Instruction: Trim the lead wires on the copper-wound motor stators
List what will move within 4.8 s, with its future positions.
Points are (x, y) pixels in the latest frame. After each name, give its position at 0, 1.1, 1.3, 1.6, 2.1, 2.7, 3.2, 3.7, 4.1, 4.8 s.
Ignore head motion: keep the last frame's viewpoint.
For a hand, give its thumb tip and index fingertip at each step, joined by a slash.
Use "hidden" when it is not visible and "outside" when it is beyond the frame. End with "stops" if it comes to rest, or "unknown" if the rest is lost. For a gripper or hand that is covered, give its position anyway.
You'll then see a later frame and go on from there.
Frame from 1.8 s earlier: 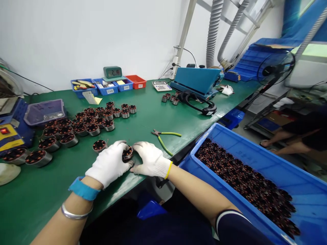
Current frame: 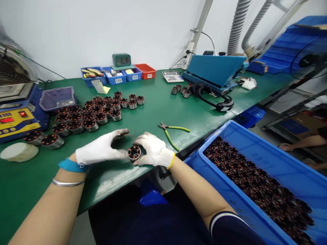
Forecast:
copper-wound motor stator: (134, 153) (137, 148) (137, 147) (136, 147) (136, 147) (134, 149) (134, 148) (135, 148) (133, 147) (129, 150)
left hand: (129, 152)/(129, 132) (145, 154)/(138, 145) (145, 152)/(137, 146) (146, 154)/(138, 146) (145, 151)/(142, 145) (141, 152)/(140, 151) (141, 152)/(139, 147) (138, 151)/(138, 149) (142, 146)/(139, 150) (133, 159)/(135, 143)
right hand: (134, 166)/(133, 145) (146, 152)/(148, 155) (149, 152)/(152, 154) (147, 147)/(148, 147) (148, 147)/(150, 147) (154, 137)/(156, 136) (138, 143)/(141, 147) (141, 144)/(143, 145) (142, 147)/(144, 149) (137, 154)/(134, 145)

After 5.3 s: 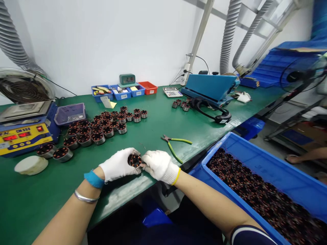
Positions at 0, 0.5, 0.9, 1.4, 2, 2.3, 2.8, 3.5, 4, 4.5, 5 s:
copper-wound motor stator: (135, 161) (142, 160) (143, 159) (146, 159) (142, 162) (144, 155) (143, 158) (132, 157) (139, 160) (138, 159) (139, 163)
left hand: (141, 170)/(139, 157) (146, 161)/(143, 152) (142, 149)/(151, 154) (147, 151)/(152, 159) (132, 143)/(140, 142) (149, 160)/(147, 151) (150, 164)/(145, 152) (135, 159)/(127, 135) (145, 166)/(138, 137) (146, 163)/(139, 158) (138, 155)/(139, 154)
right hand: (140, 165)/(143, 160) (149, 156)/(149, 161) (150, 157)/(152, 161) (155, 154)/(158, 159) (149, 153)/(151, 157) (149, 157)/(151, 155) (153, 158)/(149, 148) (158, 159)/(155, 153) (150, 129)/(150, 130) (150, 155)/(147, 145) (144, 159)/(141, 148)

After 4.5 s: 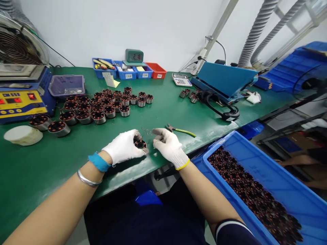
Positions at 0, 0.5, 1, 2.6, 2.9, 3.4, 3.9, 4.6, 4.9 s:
copper-wound motor stator: (140, 144) (141, 148) (141, 148) (142, 146) (142, 145) (141, 145) (142, 145) (147, 147) (148, 154)
left hand: (148, 149)/(141, 143) (141, 140)/(141, 139) (143, 133)/(138, 130) (146, 153)/(143, 144) (145, 152)/(144, 141) (145, 151)/(144, 141) (145, 152)/(145, 142) (152, 152)/(151, 151) (153, 161)/(155, 150)
right hand: (153, 142)/(150, 131) (146, 145)/(144, 134) (147, 147)/(144, 136) (145, 131)/(146, 133) (153, 139)/(156, 139) (152, 155)/(149, 149) (153, 146)/(150, 144) (158, 149)/(156, 147) (161, 157)/(158, 154)

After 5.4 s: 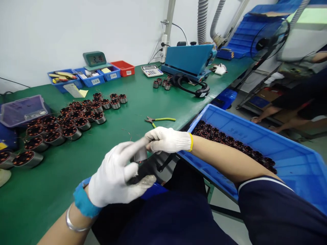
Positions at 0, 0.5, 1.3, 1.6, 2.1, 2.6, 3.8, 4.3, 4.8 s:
copper-wound motor stator: (140, 154) (135, 145) (136, 144) (132, 146) (133, 148) (134, 148) (139, 154) (137, 153) (133, 150)
left hand: (144, 176)/(133, 175) (138, 153)/(138, 144) (137, 148)/(138, 145) (133, 149)/(134, 146) (136, 149)/(133, 149) (137, 151)/(135, 150) (145, 164)/(147, 161) (258, 183)/(261, 179) (143, 152)/(140, 151)
right hand: (149, 148)/(148, 151) (148, 147)/(147, 149) (142, 143)/(144, 145) (153, 141)/(150, 134) (137, 146)/(132, 138) (144, 145)/(140, 136) (145, 149)/(145, 148) (137, 152)/(142, 153) (145, 148)/(144, 149)

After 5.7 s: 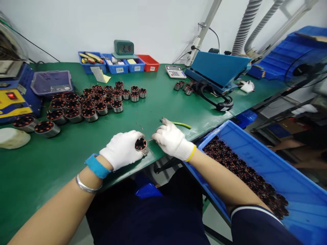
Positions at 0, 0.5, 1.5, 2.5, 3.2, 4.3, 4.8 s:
copper-wound motor stator: (141, 145) (139, 145) (138, 144) (136, 147) stops
green-handled wire cutters: (174, 124) (174, 124) (174, 124) (174, 124) (168, 123) (156, 134) (156, 133)
left hand: (146, 148)/(143, 139) (147, 149)/(137, 145) (148, 142)/(133, 144) (149, 136)/(137, 121) (145, 134)/(141, 124) (143, 132)/(142, 124) (142, 132)/(141, 124)
right hand: (159, 139)/(155, 138) (158, 135)/(156, 138) (141, 131)/(141, 134) (169, 141)/(178, 122) (172, 130)/(166, 118) (163, 140)/(152, 133) (160, 138)/(153, 133)

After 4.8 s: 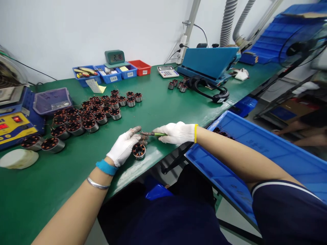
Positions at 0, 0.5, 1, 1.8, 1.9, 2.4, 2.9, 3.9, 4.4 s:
copper-wound motor stator: (139, 151) (139, 151) (139, 152) (136, 150) (131, 150) (128, 147) (130, 147) (127, 152) (128, 152)
green-handled wire cutters: (156, 134) (159, 135) (159, 135) (166, 127) (165, 127) (164, 122) (164, 122) (161, 126) (164, 120)
left hand: (142, 135)/(141, 127) (142, 135)/(141, 127) (143, 136)/(141, 127) (138, 149)/(135, 150) (134, 145)/(127, 147) (133, 152)/(128, 145) (139, 152)/(131, 149) (137, 140)/(133, 142) (137, 139)/(134, 139)
right hand: (161, 139)/(153, 134) (163, 140)/(155, 136) (163, 140)/(156, 137) (165, 131)/(164, 121) (165, 131)/(164, 121) (139, 149)/(135, 135) (153, 132)/(150, 126) (163, 137)/(163, 117) (166, 129)/(163, 115)

